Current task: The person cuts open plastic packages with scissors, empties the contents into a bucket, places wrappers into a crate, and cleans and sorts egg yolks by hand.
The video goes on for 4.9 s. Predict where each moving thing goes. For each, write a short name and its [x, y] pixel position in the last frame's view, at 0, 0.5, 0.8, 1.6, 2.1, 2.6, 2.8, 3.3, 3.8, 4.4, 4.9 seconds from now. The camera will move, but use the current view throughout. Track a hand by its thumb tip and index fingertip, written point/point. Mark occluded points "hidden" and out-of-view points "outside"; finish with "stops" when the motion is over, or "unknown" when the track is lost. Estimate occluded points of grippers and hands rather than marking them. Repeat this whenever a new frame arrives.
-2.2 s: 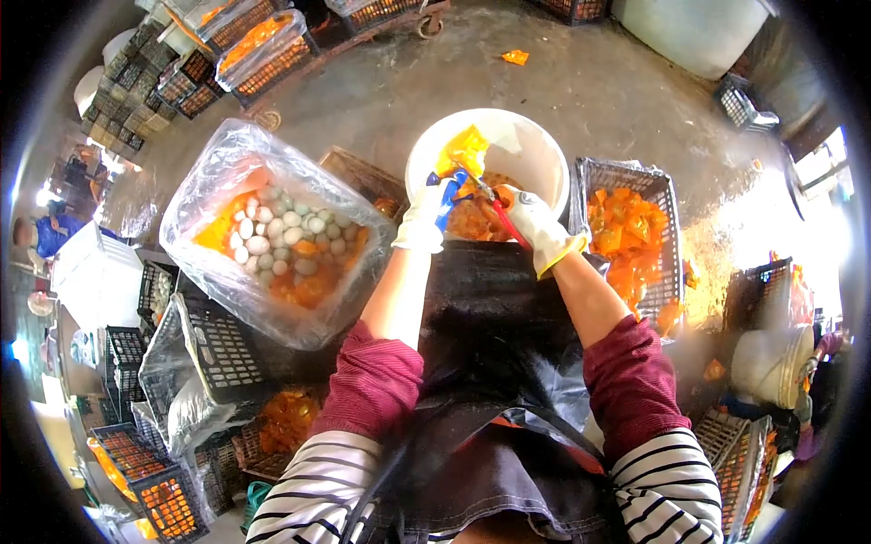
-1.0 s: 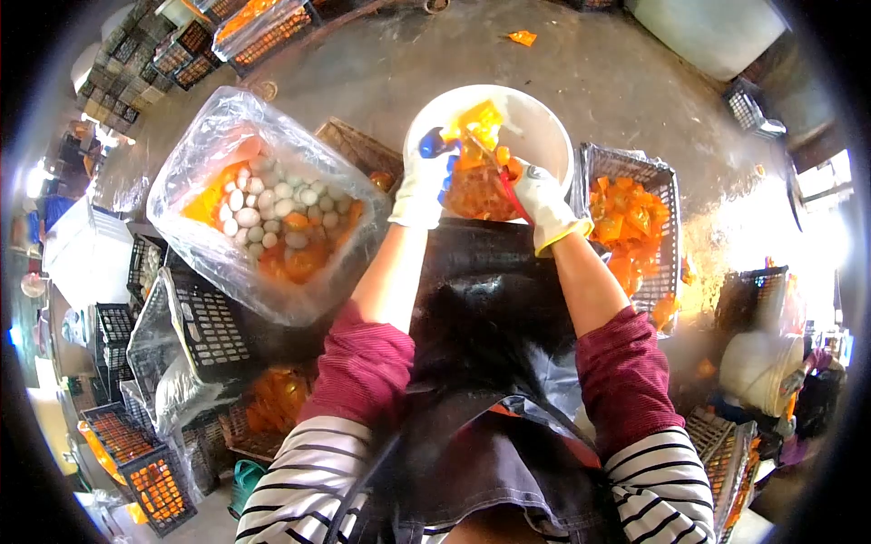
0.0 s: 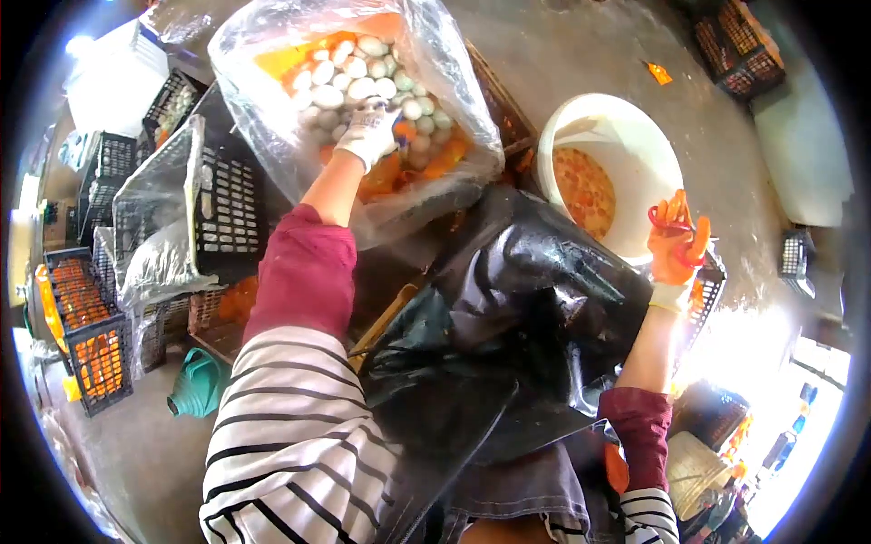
red-handled scissors: [678, 228] [681, 232] [656, 220] [639, 220] [632, 218] [623, 215] stops
orange plastic egg packet: [403, 132] [386, 107] [530, 97] [634, 144] [626, 158] [627, 161] [627, 175] [638, 170] [623, 169] [620, 159] [621, 161]
left hand: [396, 137]/[399, 105] [394, 90]/[385, 83] [532, 86]/[540, 84] [626, 149]/[628, 142] [610, 171]/[612, 153] [608, 175]/[612, 164] [602, 176]/[604, 168] [631, 160]/[625, 151] [626, 161]/[621, 152] [613, 161]/[603, 143] [615, 169]/[610, 147]
right hand: [706, 222]/[683, 196] [695, 217]/[673, 199] [663, 203]/[654, 190] [628, 223]/[625, 213] [623, 220]/[626, 206] [619, 217]/[620, 209] [622, 220]/[620, 214] [621, 209]/[615, 199] [618, 215]/[610, 213] [620, 207]/[614, 202] [627, 212]/[626, 203]

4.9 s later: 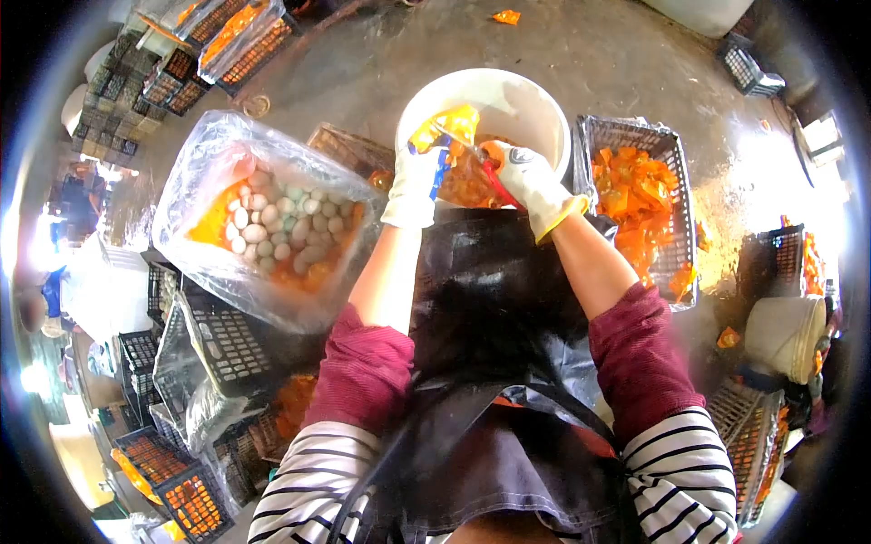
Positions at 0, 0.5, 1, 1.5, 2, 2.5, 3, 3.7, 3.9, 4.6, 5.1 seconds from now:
red-handled scissors: [486, 165] [506, 139] [503, 145] [572, 148] [558, 148] [503, 184] [491, 168] [476, 167] [476, 168] [479, 173] [493, 158]
orange plastic egg packet: [448, 131] [476, 103] [468, 108] [620, 116] hidden hidden hidden hidden hidden hidden hidden
orange plastic egg packet: hidden hidden [305, 284] [332, 258] [318, 236] [343, 140] [431, 110] [436, 123] [435, 124] [442, 127] [466, 112]
left hand: [446, 141]/[434, 127] [312, 201]/[315, 187] [252, 242]/[261, 237] [335, 268]/[324, 257] [317, 241]/[318, 236] [333, 132]/[348, 127] [417, 129]/[416, 114] [424, 150]/[430, 142] [417, 142]/[423, 133] [422, 148]/[429, 145] [428, 118]/[436, 112]
right hand: [486, 164]/[485, 157] [504, 143]/[493, 141] [501, 123]/[500, 107] [583, 106]/[562, 111] [570, 119]/[537, 116] [480, 164]/[474, 153] [476, 168]/[476, 165] [464, 171]/[469, 166] [462, 176]/[467, 166] [465, 171]/[465, 178] [471, 157]/[467, 159]

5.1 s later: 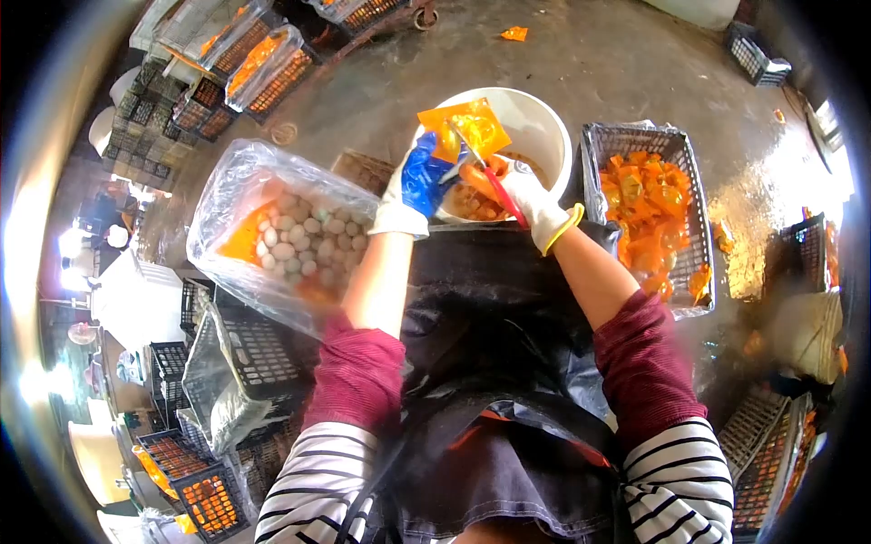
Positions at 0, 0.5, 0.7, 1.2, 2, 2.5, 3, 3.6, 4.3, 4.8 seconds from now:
red-handled scissors: [489, 171] [488, 166] [493, 161] [575, 157] [506, 161] [528, 158] [521, 157] [510, 162] [498, 160] [489, 160]
orange plastic egg packet: [464, 131] [468, 125] [472, 119] [641, 157] hidden hidden hidden hidden hidden hidden
orange plastic egg packet: hidden hidden hidden hidden [325, 287] [272, 241] [345, 245] stops
left hand: [428, 139]/[437, 133] [449, 121]/[449, 119] [456, 122]/[456, 115] [266, 250]/[277, 247] [343, 291]/[339, 292] [259, 237]/[259, 231] [344, 286]/[339, 283] [326, 269]/[320, 253] [357, 287]/[346, 288] [350, 273]/[351, 276]
right hand: [467, 172]/[466, 174] [476, 166]/[477, 165] [488, 159]/[487, 158] [601, 126]/[553, 120] [501, 135]/[483, 136] [519, 136]/[504, 135] [504, 147]/[501, 132] [497, 139]/[488, 135] [475, 151]/[484, 153] [475, 151]/[477, 157]

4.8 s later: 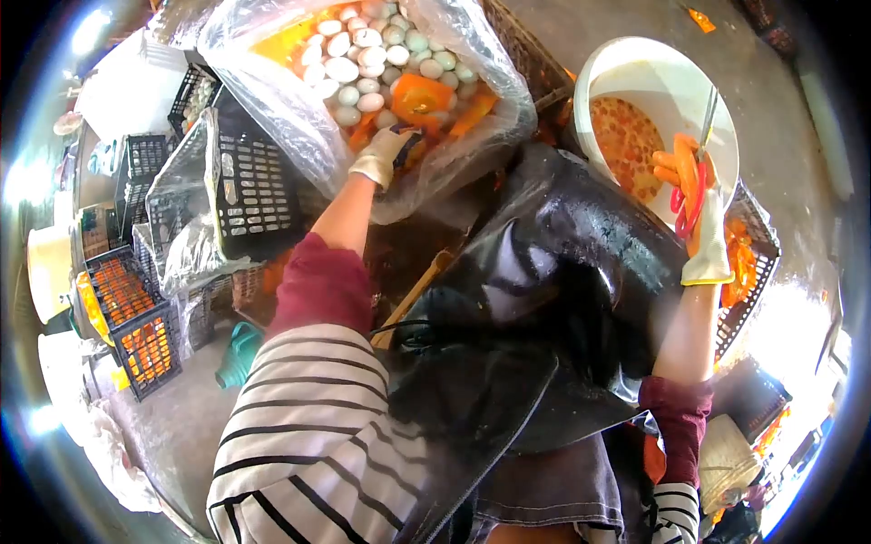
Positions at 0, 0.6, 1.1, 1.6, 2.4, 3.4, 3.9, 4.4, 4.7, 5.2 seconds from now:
red-handled scissors: [700, 170] [695, 173] [666, 170] [662, 179] [683, 183] [681, 185] [691, 179] [700, 175] [700, 170] [742, 215]
orange plastic egg packet: [415, 144] [401, 109] [593, 46] [633, 112] [656, 87] [657, 112] [675, 105] [701, 114] [701, 110] hidden
left hand: [421, 135]/[417, 136] [394, 99]/[394, 100] [604, 18]/[610, 23] [671, 92]/[676, 100] [635, 89]/[632, 83] [647, 107]/[640, 99] [677, 97]/[677, 89] [708, 105]/[697, 95] [671, 103]/[666, 79] [359, 90]/[365, 90]
right hand: [705, 158]/[680, 144] [693, 166]/[678, 156] [658, 172]/[656, 156] [656, 182]/[649, 167] [675, 187]/[669, 171] [672, 180]/[670, 163] [681, 173]/[670, 161] [692, 173]/[680, 163] [695, 163]/[692, 154] [781, 220]/[753, 173]

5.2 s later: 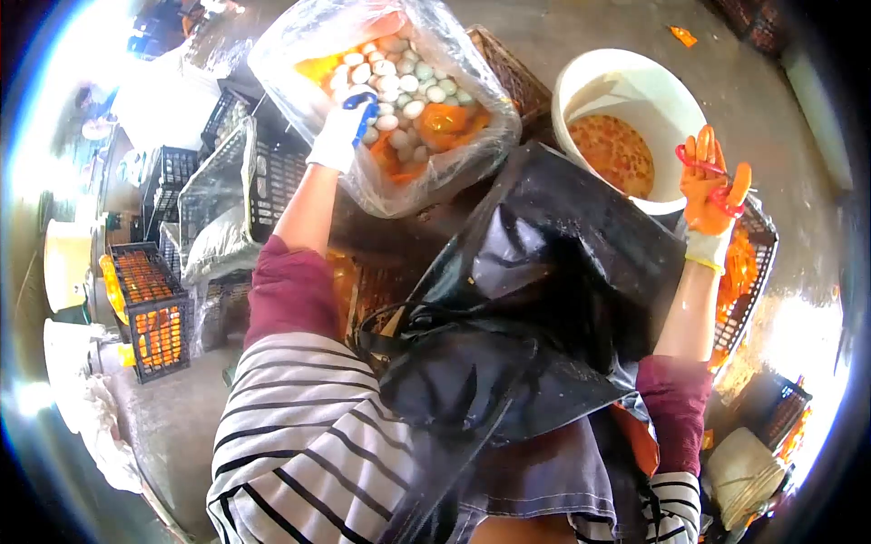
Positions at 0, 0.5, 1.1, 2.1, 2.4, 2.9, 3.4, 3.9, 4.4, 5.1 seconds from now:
red-handled scissors: [710, 177] [678, 147] [670, 150] [676, 160] [663, 155] [635, 149] [657, 150] stops
orange plastic egg packet: [399, 166] [399, 166] [406, 158] [397, 129] [467, 70] [624, 52] [675, 80] [698, 112] [696, 106] [685, 102]
left hand: [375, 102]/[380, 104] [406, 160]/[388, 150] [418, 167]/[405, 166] [405, 119]/[406, 122] [457, 63]/[469, 56] [597, 30]/[608, 36] [633, 75]/[630, 75] [649, 108]/[637, 103] [645, 95]/[642, 85] [639, 105]/[641, 89]
right hand: [749, 169]/[712, 136] [702, 134]/[682, 108] [682, 120]/[657, 106] [680, 141]/[664, 128] [662, 140]/[644, 133] [626, 145]/[618, 132] [646, 139]/[639, 133] [644, 147]/[641, 138] [653, 141]/[646, 140] [659, 146]/[656, 144]

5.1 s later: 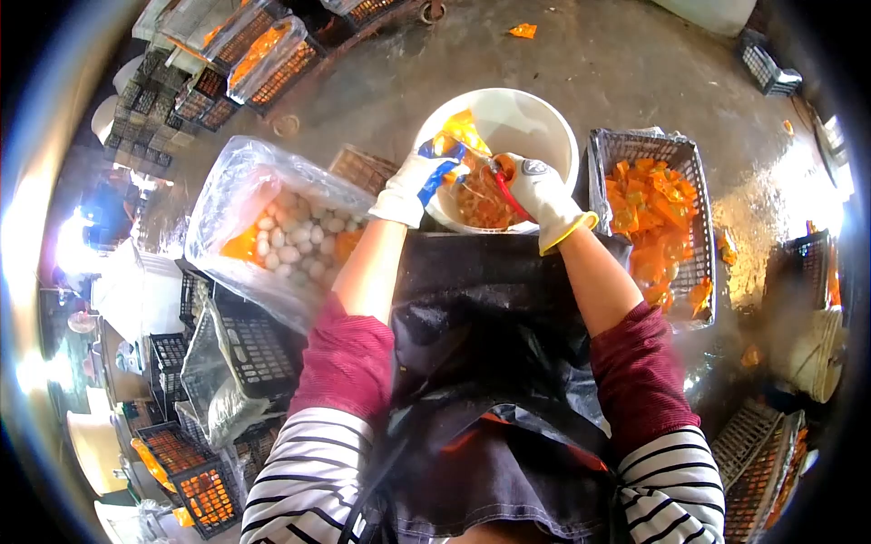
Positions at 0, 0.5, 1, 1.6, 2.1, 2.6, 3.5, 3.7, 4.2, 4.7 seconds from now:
red-handled scissors: [497, 175] [499, 170] [557, 150] [500, 158] [507, 167] [489, 160] [489, 165] [482, 162] [488, 169] [498, 176]
orange plastic egg packet: [348, 245] [348, 245] [348, 245] [369, 245] [354, 254] [350, 248] stops
orange plastic egg packet: hidden hidden hidden hidden hidden hidden hidden hidden [315, 268] [454, 160]
left hand: [459, 153]/[458, 134] [461, 144]/[459, 128] [313, 231]/[312, 228] [362, 247]/[360, 249] [339, 251]/[342, 259] [319, 280]/[316, 281] [326, 278]/[305, 264] [323, 282]/[316, 279] [304, 264]/[308, 262] [435, 151]/[441, 145]
right hand: [494, 172]/[497, 170] [491, 170]/[493, 170] [581, 118]/[538, 116] [508, 127]/[482, 126] [515, 142]/[495, 122] [484, 129]/[469, 129] [479, 145]/[474, 143] [471, 152]/[468, 147] [478, 153]/[466, 159] [484, 165]/[474, 167]

